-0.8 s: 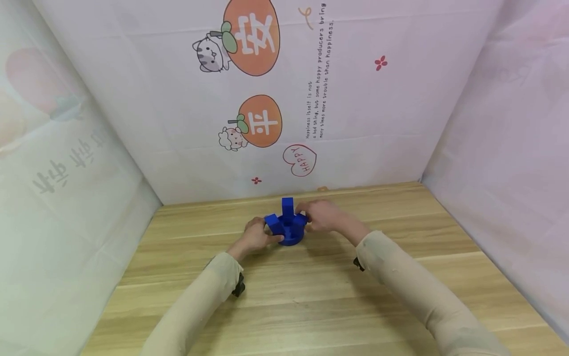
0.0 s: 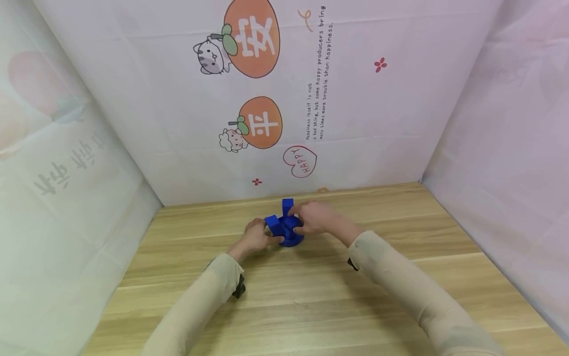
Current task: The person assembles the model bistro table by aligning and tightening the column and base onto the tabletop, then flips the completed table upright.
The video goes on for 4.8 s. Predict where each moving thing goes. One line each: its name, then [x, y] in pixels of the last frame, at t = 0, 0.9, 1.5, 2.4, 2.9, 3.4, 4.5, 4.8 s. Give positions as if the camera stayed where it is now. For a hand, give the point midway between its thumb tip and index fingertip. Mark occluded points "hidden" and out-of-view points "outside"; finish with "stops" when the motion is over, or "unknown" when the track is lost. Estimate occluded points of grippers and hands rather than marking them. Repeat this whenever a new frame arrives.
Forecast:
right hand: [297, 223] [302, 217] [306, 220] [304, 225] [305, 224] [306, 223] [307, 232] [307, 233]

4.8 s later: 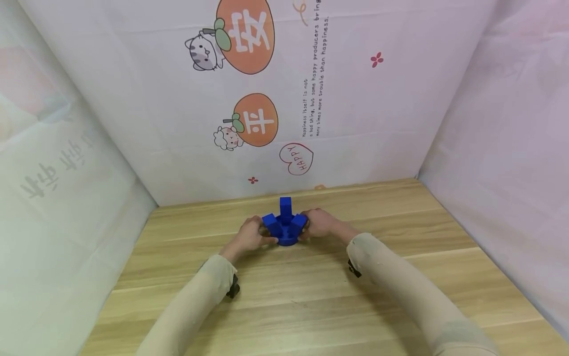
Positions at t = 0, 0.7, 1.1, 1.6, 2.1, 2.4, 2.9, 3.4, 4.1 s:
blue round tabletop with two attached legs: [285, 231] [286, 223] [287, 220] [286, 216] [286, 213] stops
blue rectangular table leg: [298, 224] [298, 213] [299, 208] [297, 200] [296, 194] [295, 192] [297, 191] [299, 193] hidden
left hand: [279, 234] [279, 223] [279, 221] stops
right hand: [304, 231] [306, 225] [307, 222] [305, 215] [306, 206] [307, 208] [308, 208] [309, 206] [309, 211]

